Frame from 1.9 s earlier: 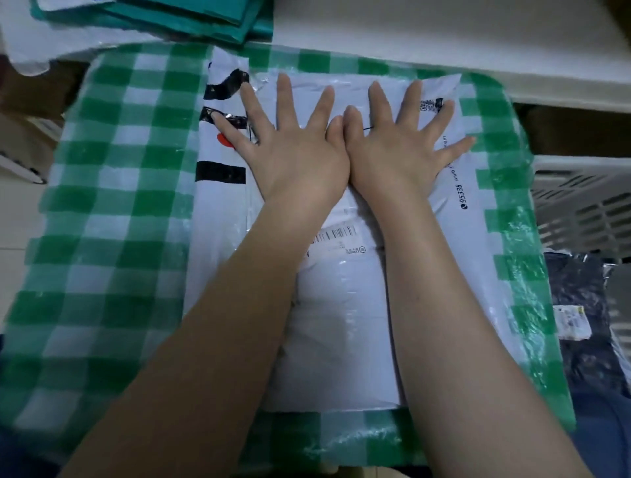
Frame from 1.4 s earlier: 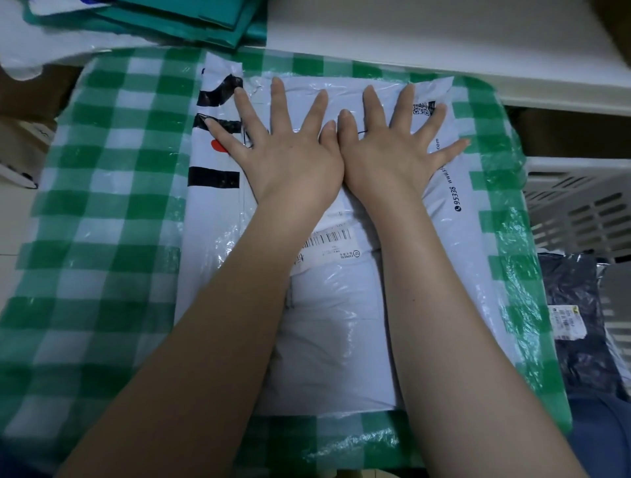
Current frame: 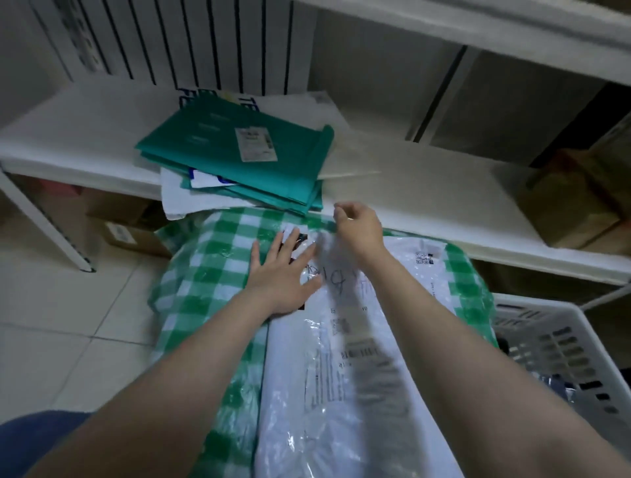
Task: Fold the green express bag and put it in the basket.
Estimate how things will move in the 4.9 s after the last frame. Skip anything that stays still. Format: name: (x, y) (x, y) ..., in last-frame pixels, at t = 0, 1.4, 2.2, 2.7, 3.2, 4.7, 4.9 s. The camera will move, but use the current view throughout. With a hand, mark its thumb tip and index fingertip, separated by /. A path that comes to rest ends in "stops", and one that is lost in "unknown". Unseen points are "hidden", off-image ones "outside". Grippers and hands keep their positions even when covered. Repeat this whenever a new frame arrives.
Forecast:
green padded mailer: (240, 148) (250, 146) (256, 144) (322, 197) (334, 251) (325, 298) (321, 301)
left hand: (325, 274)/(314, 239) (324, 270)/(312, 236) (322, 272)/(311, 237) (223, 244)/(238, 237) (247, 319)/(235, 289) (357, 288)/(333, 248) (354, 290)/(332, 251)
right hand: (335, 210)/(332, 207) (290, 190)/(307, 197) (309, 186)/(306, 186) (437, 261)/(430, 249) (500, 387)/(504, 414) (384, 276)/(402, 249) (384, 280)/(402, 253)

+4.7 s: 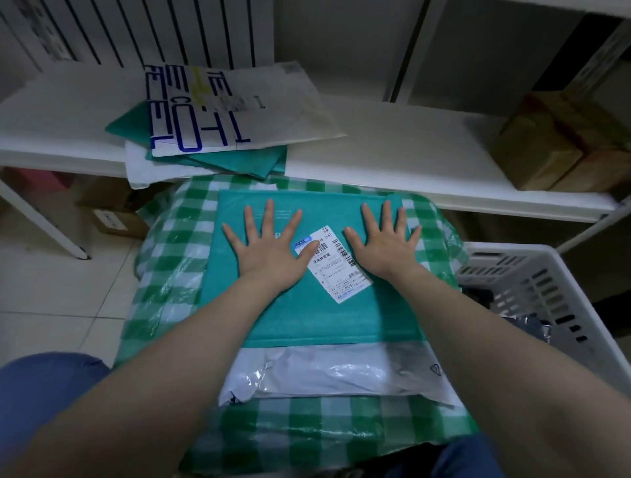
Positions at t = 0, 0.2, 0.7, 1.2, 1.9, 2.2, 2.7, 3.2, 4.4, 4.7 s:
white plastic mailer with black tape: (335, 367) (335, 367) (335, 367) (335, 367) (341, 375) (339, 377) (364, 370) (497, 322) (585, 367) (607, 380)
green padded mailer: (315, 268) (312, 270) (311, 270) (314, 258) (327, 260) (324, 261) (345, 236) (523, 285) (490, 345) (508, 304)
left hand: (319, 237)/(296, 204) (317, 240)/(296, 208) (317, 241)/(297, 209) (279, 256)/(243, 226) (270, 278)/(233, 251) (271, 280)/(233, 251) (289, 255)/(253, 233) (482, 302)/(462, 256) (484, 315)/(465, 279) (461, 287)/(445, 247)
right hand: (346, 226)/(366, 201) (347, 231)/(366, 206) (347, 231)/(366, 206) (394, 248)/(425, 239) (407, 283)/(423, 291) (406, 288)/(424, 296) (455, 300)/(455, 266) (582, 369)/(609, 363) (482, 388)/(485, 395) (512, 326)/(505, 339)

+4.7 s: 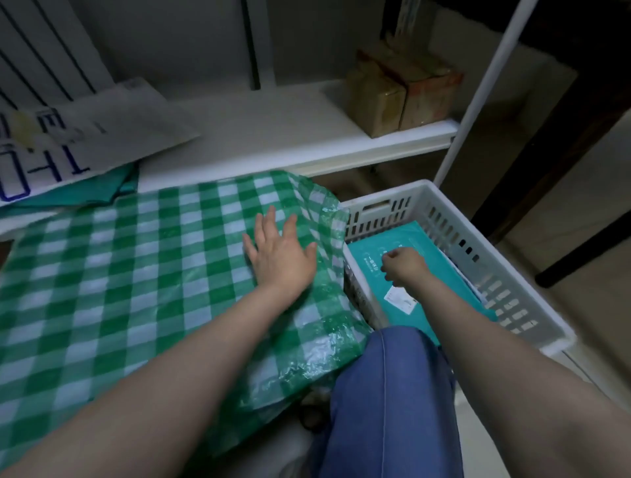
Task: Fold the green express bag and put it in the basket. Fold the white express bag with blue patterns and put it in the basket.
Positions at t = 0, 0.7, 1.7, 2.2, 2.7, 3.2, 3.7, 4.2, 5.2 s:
white mailer with blue lettering: (79, 138) (79, 138) (115, 142) (175, 170) (224, 148) (223, 190) (216, 228) (204, 259) (217, 270)
green padded mailer: (79, 192) (79, 192) outside outside (20, 194) (2, 168) stops
left hand: (312, 240)/(290, 209) (90, 249)/(68, 231) (66, 252)/(51, 240) (66, 221)/(58, 216) (50, 217)/(46, 213) (10, 203)/(73, 217) (30, 283)/(32, 280) (53, 320)/outside (123, 265)/(103, 236)
right hand: (387, 259)/(386, 273) (99, 206)/(109, 199) (89, 189)/(89, 172) (119, 208)/(109, 205) (179, 169)/(161, 163) (183, 237)/(183, 235) (142, 318)/(173, 299) (142, 353)/(155, 297) (181, 252)/(206, 218)

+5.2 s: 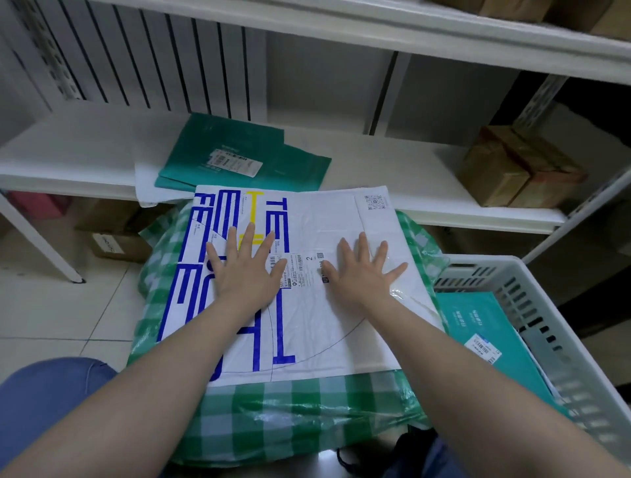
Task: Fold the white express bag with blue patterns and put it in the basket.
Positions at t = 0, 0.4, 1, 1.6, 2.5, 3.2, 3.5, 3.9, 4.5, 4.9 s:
white mailer with blue lettering: (301, 279) (298, 287) (308, 294) (309, 319) stops
green padded mailer: (245, 164) (245, 164) (245, 164) (234, 155) (271, 106) (318, 244) (317, 286) (311, 294) (312, 289) (308, 282)
left hand: (283, 256)/(270, 227) (280, 258)/(265, 234) (282, 217)/(270, 195) (280, 220)/(267, 198) (278, 223)/(265, 205) (244, 254)/(223, 241) (232, 274)/(204, 259) (301, 289)/(285, 254) (300, 266)/(282, 238) (296, 254)/(280, 230)
right hand: (326, 259)/(345, 237) (333, 260)/(352, 241) (314, 215)/(330, 202) (298, 189)/(305, 193) (339, 145)/(339, 142) (412, 237)/(412, 253) (409, 263)/(418, 282) (330, 293)/(344, 262) (329, 259)/(346, 243) (330, 255)/(345, 235)

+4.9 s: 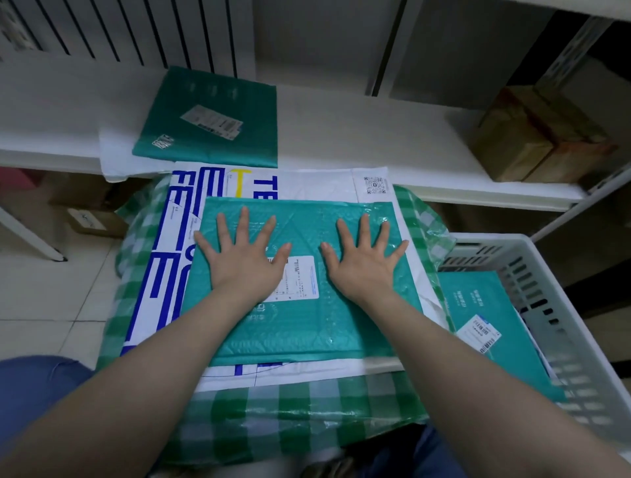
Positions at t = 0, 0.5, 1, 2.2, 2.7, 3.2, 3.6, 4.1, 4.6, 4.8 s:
white mailer with blue lettering: (177, 271) (177, 271) (161, 266) (468, 198) (493, 219) (606, 346) (598, 340) (545, 325) (509, 325) (500, 302)
green padded mailer: (299, 279) (305, 280) (302, 286) (523, 289) (532, 313) (543, 346) (533, 336) (502, 346) (477, 352) (480, 350)
left hand: (287, 241)/(269, 212) (264, 242)/(235, 218) (249, 260)/(221, 236) (486, 312)/(467, 276) (493, 318)/(483, 283) (479, 341)/(469, 310) (474, 338)/(470, 321) (475, 349)/(467, 325) (453, 349)/(436, 342) (478, 332)/(471, 318)
right hand: (326, 242)/(343, 217) (364, 239)/(395, 227) (384, 256)/(404, 250) (559, 348)/(568, 336) (559, 384)/(570, 379) (552, 416)/(557, 427) (566, 391)/(598, 379) (478, 351)/(494, 336) (451, 367)/(465, 353) (463, 364)/(471, 352)

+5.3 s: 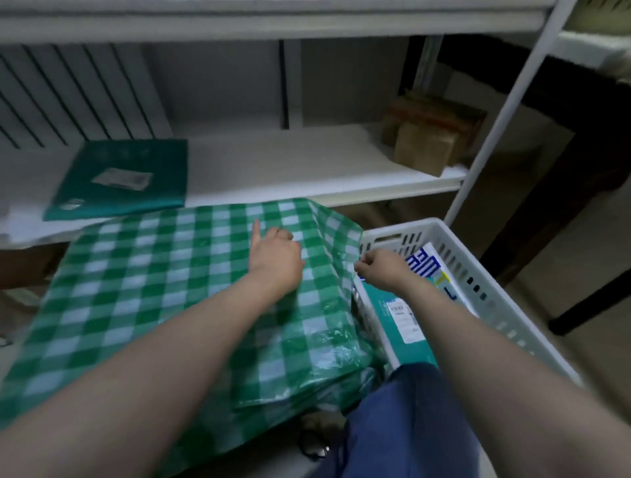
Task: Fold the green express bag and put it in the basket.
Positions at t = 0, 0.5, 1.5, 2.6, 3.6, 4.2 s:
green padded mailer: (123, 178) (123, 178) (124, 172) (208, 234) (212, 306) (223, 314)
left hand: (303, 256)/(295, 253) (163, 259)/(151, 235) (142, 262)/(135, 240) (132, 282)/(104, 272) (184, 310)/(171, 280) (169, 289)/(156, 264)
right hand: (355, 262)/(362, 274) (198, 228)/(204, 222) (156, 182)/(152, 179) (269, 272)/(277, 255) (220, 296)/(237, 262) (210, 265)/(229, 240)

